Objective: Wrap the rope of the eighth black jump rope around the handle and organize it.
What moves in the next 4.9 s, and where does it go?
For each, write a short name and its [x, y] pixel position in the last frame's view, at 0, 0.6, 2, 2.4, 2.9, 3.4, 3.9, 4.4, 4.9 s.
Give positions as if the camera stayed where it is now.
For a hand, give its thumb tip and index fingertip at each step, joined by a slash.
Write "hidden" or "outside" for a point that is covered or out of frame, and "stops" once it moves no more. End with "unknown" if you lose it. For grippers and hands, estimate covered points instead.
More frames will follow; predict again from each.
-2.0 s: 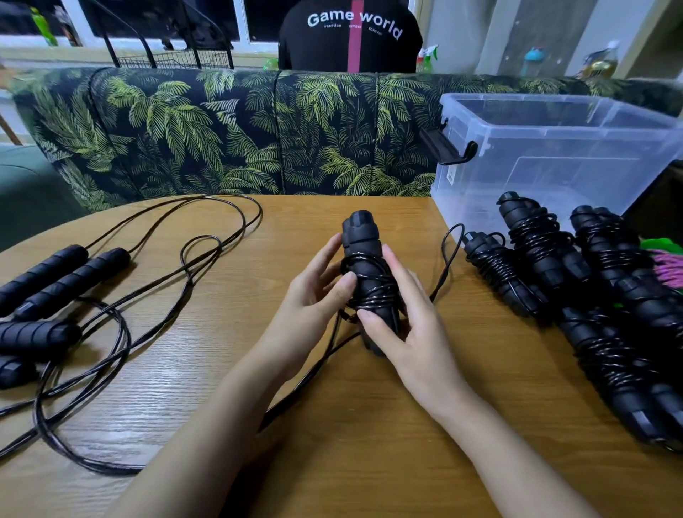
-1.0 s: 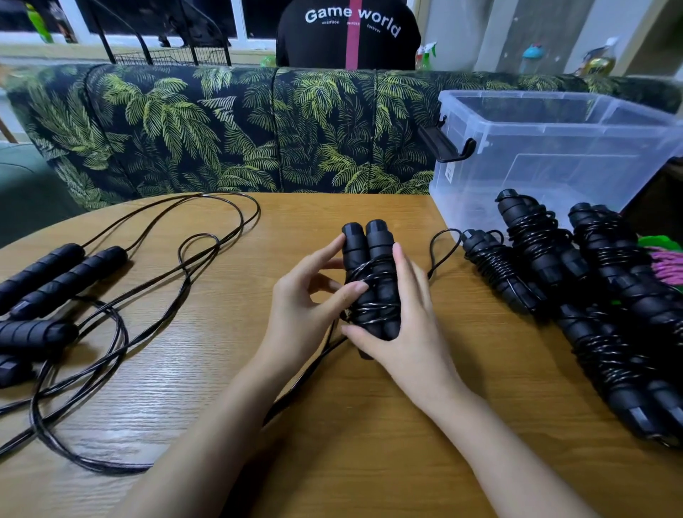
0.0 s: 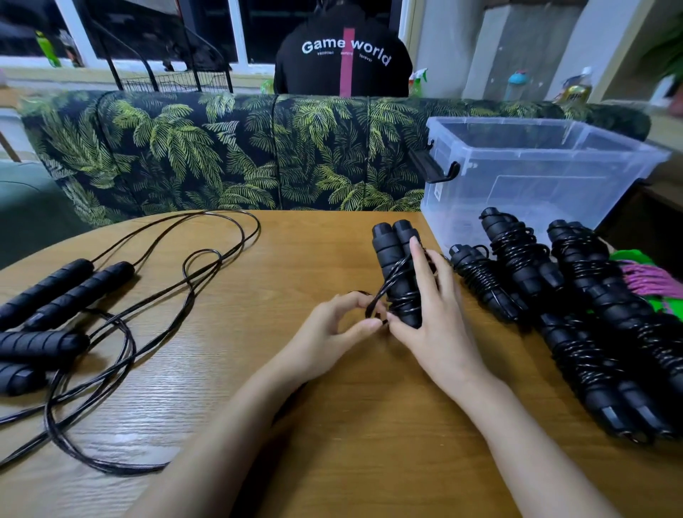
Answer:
black jump rope with foam handles: [402, 278] [398, 285] [376, 293] [376, 294] [368, 289] [372, 295] [371, 300] [373, 300] [373, 292]
left hand: [381, 316]/[384, 310] [309, 268]/[331, 257] [363, 289]/[365, 263] [354, 290]/[355, 261] [354, 288]/[331, 243] [361, 291]/[344, 254] [358, 295]/[346, 253] [359, 295]/[348, 254] [358, 287]/[346, 250]
right hand: [384, 312]/[414, 236] [384, 322]/[405, 244] [348, 336]/[387, 264] [352, 323]/[376, 259] [358, 316]/[374, 260] [351, 323]/[384, 260] [351, 323]/[388, 258] [351, 328]/[391, 262] [365, 305]/[389, 254]

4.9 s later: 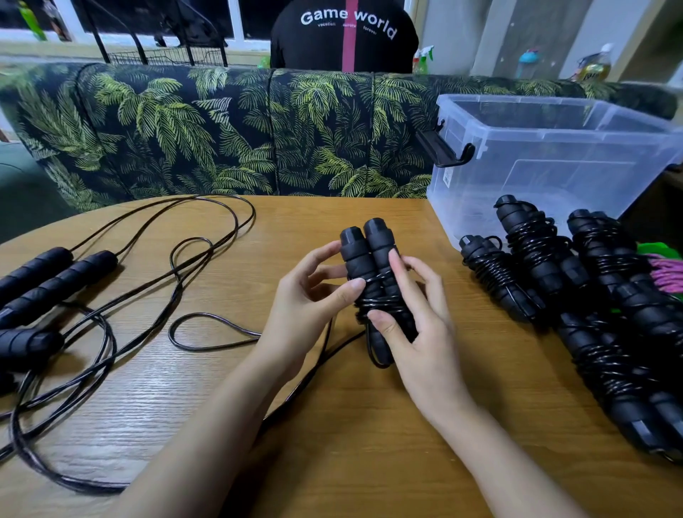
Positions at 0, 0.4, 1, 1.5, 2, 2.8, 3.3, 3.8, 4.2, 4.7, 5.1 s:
left hand: [362, 285]/[348, 242] [368, 290]/[350, 249] [379, 304]/[356, 245] [376, 305]/[359, 246] [357, 289]/[338, 241] [363, 286]/[349, 246] stops
right hand: [371, 305]/[397, 247] [346, 336]/[395, 252] [356, 327]/[397, 256] [362, 326]/[395, 257] [355, 325]/[385, 266] [341, 334]/[391, 246] [340, 341]/[391, 241] [343, 346]/[396, 249] [349, 333]/[398, 248] [346, 336]/[390, 246] [357, 331]/[395, 250]

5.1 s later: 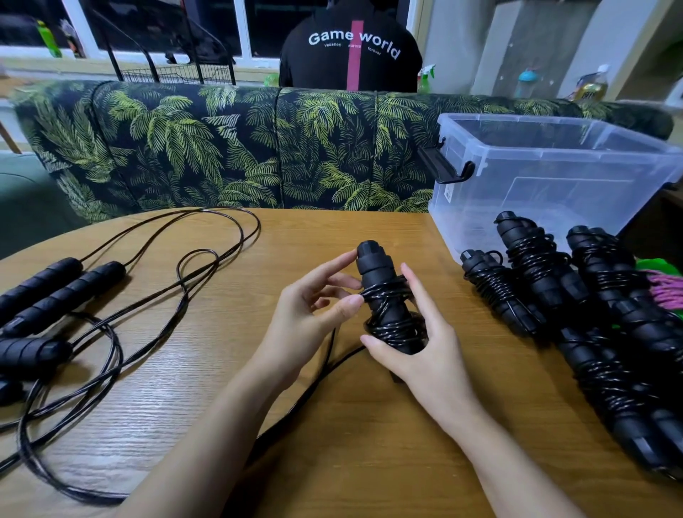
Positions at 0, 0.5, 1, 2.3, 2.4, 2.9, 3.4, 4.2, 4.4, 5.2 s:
black jump rope with foam handles: [388, 309] [378, 309] [375, 305] [367, 310] [364, 311] [385, 311] [382, 321] [376, 315] [383, 312] [377, 322]
left hand: [364, 300]/[356, 256] [360, 298]/[343, 252] [361, 294]/[347, 257] [355, 289]/[338, 268] [357, 289]/[337, 269] [367, 307]/[360, 266] [356, 299]/[352, 257] [363, 299]/[352, 264] [375, 292]/[351, 263] [337, 275]/[328, 300]
right hand: [360, 344]/[397, 264] [357, 342]/[387, 263] [352, 344]/[384, 266] [345, 345]/[378, 267] [345, 341]/[378, 268] [358, 341]/[404, 266] [357, 348]/[379, 279] [347, 345]/[383, 266] [358, 336]/[385, 267] [371, 334]/[379, 273]

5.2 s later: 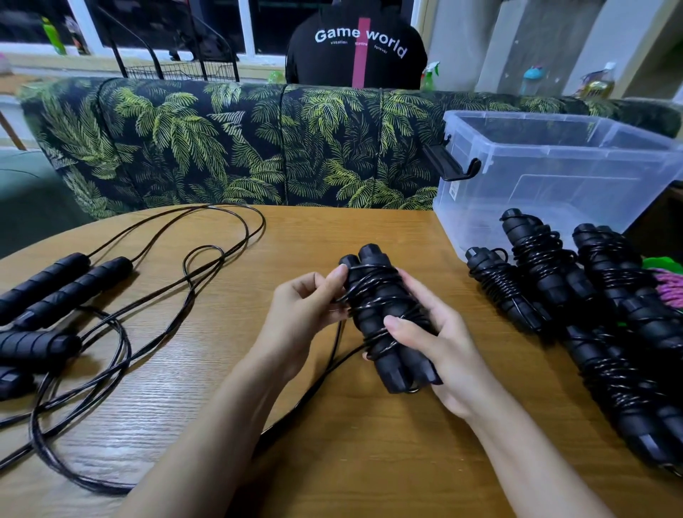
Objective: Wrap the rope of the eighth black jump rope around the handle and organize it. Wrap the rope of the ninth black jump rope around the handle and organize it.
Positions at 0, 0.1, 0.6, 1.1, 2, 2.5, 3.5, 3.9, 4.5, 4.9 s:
black jump rope with foam handles: [384, 317] [384, 317] [384, 321] [390, 323] [373, 330] [379, 326] [513, 351] [521, 356] stops
black jump rope with foam handles: [26, 360] [26, 360] [26, 360] [26, 360] [26, 360] [26, 360] [26, 360] [26, 360] [26, 360] [9, 357]
left hand: [344, 271]/[334, 296] [345, 272]/[326, 297] [364, 284]/[348, 300] [358, 296]/[368, 269] [339, 301]/[355, 290] [341, 300]/[367, 303] [442, 368]/[436, 324] [353, 346]/[350, 300] [70, 362]/[66, 322] outside/[20, 373]
right hand: [378, 330]/[386, 269] [382, 326]/[388, 269] [359, 343]/[376, 275] [368, 337]/[384, 285] [357, 354]/[366, 281] [362, 341]/[378, 291] [544, 386]/[559, 321] [415, 367]/[408, 302] [146, 360]/[131, 323] [32, 366]/[15, 320]

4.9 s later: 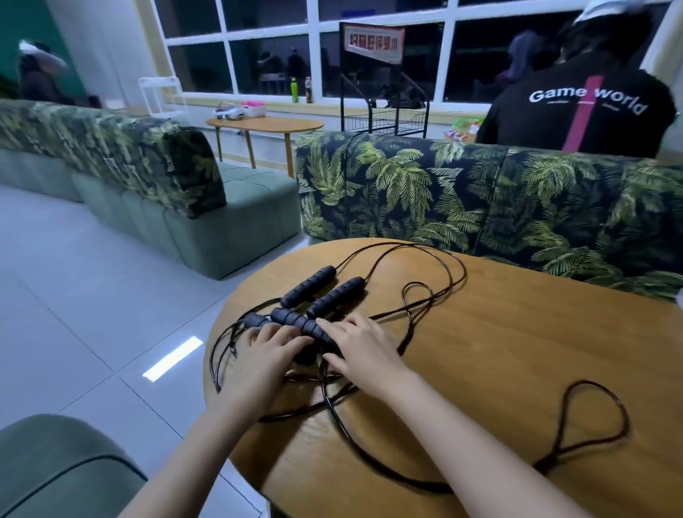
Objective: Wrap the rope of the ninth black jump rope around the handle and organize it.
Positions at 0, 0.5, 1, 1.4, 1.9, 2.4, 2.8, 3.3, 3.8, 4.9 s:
black jump rope with foam handles: [290, 329] [406, 335] [553, 382] [535, 378] [601, 380] [597, 384] [510, 434] [509, 399] [511, 409] [512, 436]
black jump rope with foam handles: [322, 293] [322, 293] [322, 293] [322, 293] [322, 293] [322, 293] [322, 293] [322, 293] [348, 296] [335, 298]
left hand: [290, 379]/[308, 346] [407, 355]/[424, 334] [629, 448]/[614, 398] [543, 388]/[529, 339] [526, 392]/[523, 357] [588, 370]/[576, 402] [562, 446]/[571, 416] [513, 416]/[547, 382] [567, 462]/[536, 384] [417, 345]/[422, 337]
right hand: [324, 347]/[318, 310] [443, 354]/[432, 322] [640, 411]/[606, 380] [543, 407]/[549, 345] [608, 396]/[619, 344] [597, 398]/[622, 366] [652, 378]/[628, 368] [606, 435]/[617, 440] [673, 446]/[631, 416] [553, 346]/[546, 341]

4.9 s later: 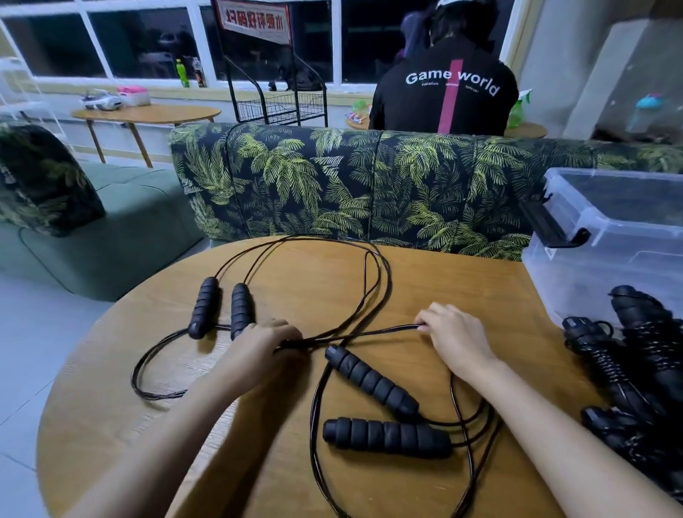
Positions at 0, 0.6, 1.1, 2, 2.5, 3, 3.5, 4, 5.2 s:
black jump rope with foam handles: [380, 411] [380, 411] [380, 411] [380, 411] [380, 411] [378, 419] [382, 421] [395, 415] [444, 464]
black jump rope with foam handles: [223, 310] [231, 308] [218, 305] [201, 311] [187, 329] [186, 334] [179, 348] stops
left hand: [297, 348]/[303, 338] [294, 323]/[285, 307] [228, 324]/[238, 315] [199, 352]/[218, 335] [264, 338]/[264, 325] [289, 357]/[287, 332] [338, 385]/[348, 375] [317, 340]/[316, 336] [292, 341]/[291, 339]
right hand: [421, 323]/[416, 318] [331, 343]/[321, 338] [338, 338]/[329, 330] [381, 340]/[371, 329] [452, 324]/[429, 304] [383, 393]/[386, 344] [384, 448]/[404, 387] [410, 448]/[412, 379] [463, 498]/[460, 419]

